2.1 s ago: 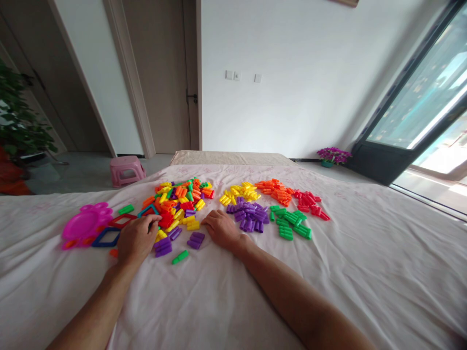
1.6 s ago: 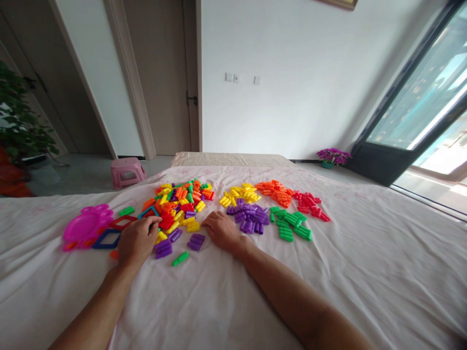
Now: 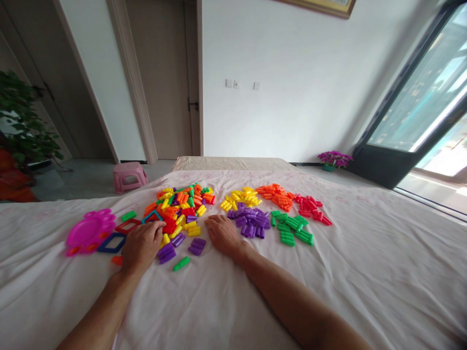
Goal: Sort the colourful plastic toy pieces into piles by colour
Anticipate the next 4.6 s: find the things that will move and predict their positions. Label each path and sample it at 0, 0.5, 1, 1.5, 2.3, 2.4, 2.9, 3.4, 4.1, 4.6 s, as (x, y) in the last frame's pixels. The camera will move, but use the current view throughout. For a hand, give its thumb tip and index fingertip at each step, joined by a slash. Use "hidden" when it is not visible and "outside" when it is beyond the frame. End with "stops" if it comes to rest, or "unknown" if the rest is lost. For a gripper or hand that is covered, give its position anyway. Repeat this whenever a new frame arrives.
purple ribbed block: (197, 246) (196, 246) (204, 232) hidden hidden hidden hidden hidden hidden hidden
purple peg piece: (178, 239) (178, 239) (178, 239) (178, 239) (187, 252) (186, 252) (212, 220) (229, 215) hidden hidden
yellow ribbed block: (194, 231) (194, 231) (194, 231) (194, 231) (194, 231) (194, 231) (194, 231) (194, 231) (202, 239) (224, 206)
bunch of magnetic frame tiles: (151, 219) (161, 224) stops
left hand: (161, 229)/(165, 225) (173, 234)/(179, 227) (144, 223)/(148, 217) (149, 225)/(153, 221) stops
right hand: (210, 229)/(203, 223) (199, 239)/(196, 234) (203, 238)/(197, 226) (241, 200)/(238, 203) (193, 256)/(182, 247) (192, 257)/(183, 247) (209, 226)/(209, 221) (226, 216)/(223, 211) (202, 245)/(198, 231) (229, 211)/(223, 201)

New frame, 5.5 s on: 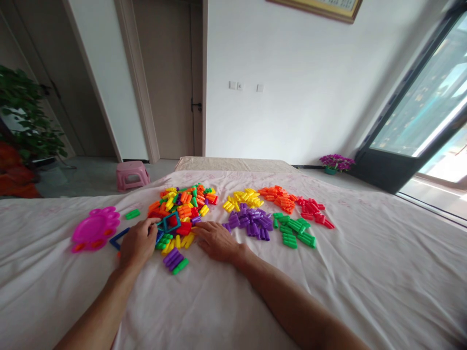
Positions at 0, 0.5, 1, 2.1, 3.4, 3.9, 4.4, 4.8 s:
yellow peg piece: (190, 236) (199, 237) (223, 217) (224, 217) (224, 217) (224, 217) (222, 219) (235, 204)
yellow peg piece: (188, 242) (188, 242) (188, 242) (188, 242) (194, 245) (240, 202) hidden hidden
right hand: (199, 243)/(191, 232) (202, 242)/(196, 236) (225, 220)/(218, 213) (203, 238)/(200, 238) (196, 253)/(190, 245) (241, 206)/(236, 198) (221, 221)/(222, 225) (237, 210)/(232, 200)

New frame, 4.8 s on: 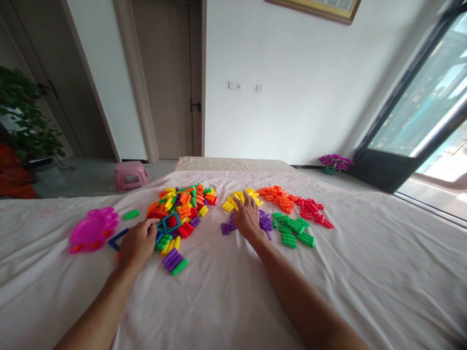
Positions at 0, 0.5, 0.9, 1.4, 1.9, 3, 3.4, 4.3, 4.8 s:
purple ribbed block: (172, 260) (172, 260) (174, 260) (188, 245) hidden hidden hidden hidden hidden
green peg piece: (180, 266) (180, 266) (180, 266) (180, 266) (180, 266) (180, 266) (180, 266) (186, 273) (198, 247)
right hand: (236, 210)/(232, 200) (187, 261)/(176, 242) (179, 270)/(173, 264) (199, 245)/(189, 242) (233, 214)/(228, 217) (205, 248)/(192, 246) (205, 248)/(193, 246) (192, 274)/(179, 264) (195, 253)/(195, 248)

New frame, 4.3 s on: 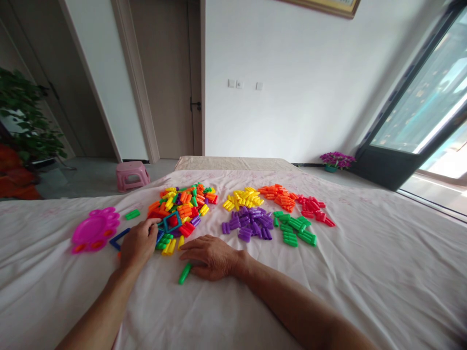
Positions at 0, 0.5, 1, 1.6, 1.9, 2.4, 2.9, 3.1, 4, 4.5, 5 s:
green peg piece: (185, 273) (198, 247) (197, 247) (197, 245) (198, 244) (199, 243) (199, 243) (199, 242) (210, 227) (212, 232) (214, 237)
red ribbed block: (187, 229) (187, 229) (187, 229) (187, 229) (187, 229) (187, 229) (187, 229) (187, 229) (187, 229) (206, 236) (242, 201)
bunch of magnetic frame tiles: (166, 226) (166, 225) (166, 225) (166, 225) (166, 225) (167, 225) (166, 225) (166, 225) (187, 236) (184, 239) (184, 241)
left hand: (154, 224)/(159, 222) (154, 225)/(159, 222) (154, 224)/(159, 222) (154, 224)/(158, 221) (154, 224)/(159, 222) (154, 224)/(159, 221) (154, 225)/(159, 222) (154, 225)/(159, 221) (177, 229)/(182, 224) (171, 228)/(176, 225) (169, 227)/(172, 225)
right hand: (193, 274)/(181, 264) (196, 252)/(196, 248) (197, 252)/(192, 248) (201, 248)/(193, 248) (203, 239)/(199, 239) (201, 247)/(196, 246) (201, 247)/(196, 246) (201, 245)/(196, 244) (211, 231)/(204, 222) (204, 243)/(198, 228) (242, 202)/(241, 196)

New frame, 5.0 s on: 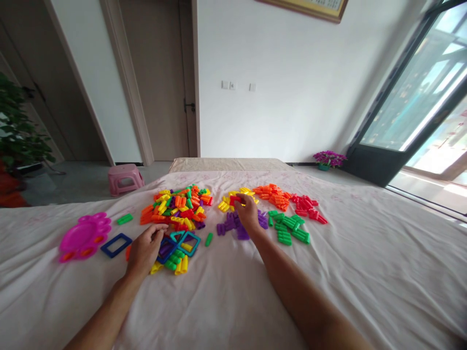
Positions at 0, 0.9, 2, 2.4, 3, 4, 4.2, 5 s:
bunch of magnetic frame tiles: (179, 244) (179, 243) (177, 244) (176, 248) (177, 249) (166, 242) (135, 229) (112, 240)
left hand: (162, 230)/(166, 228) (164, 230)/(168, 228) (162, 229)/(165, 226) (167, 248)/(172, 234) (169, 243)/(170, 233) (165, 238)/(165, 229) (137, 227)/(133, 221) (169, 289)/(161, 243)
right hand: (236, 202)/(235, 196) (241, 198)/(241, 190) (221, 235)/(212, 226) (195, 254)/(191, 241) (199, 255)/(190, 244) (203, 251)/(194, 248) (202, 250)/(194, 250) (207, 247)/(196, 243)

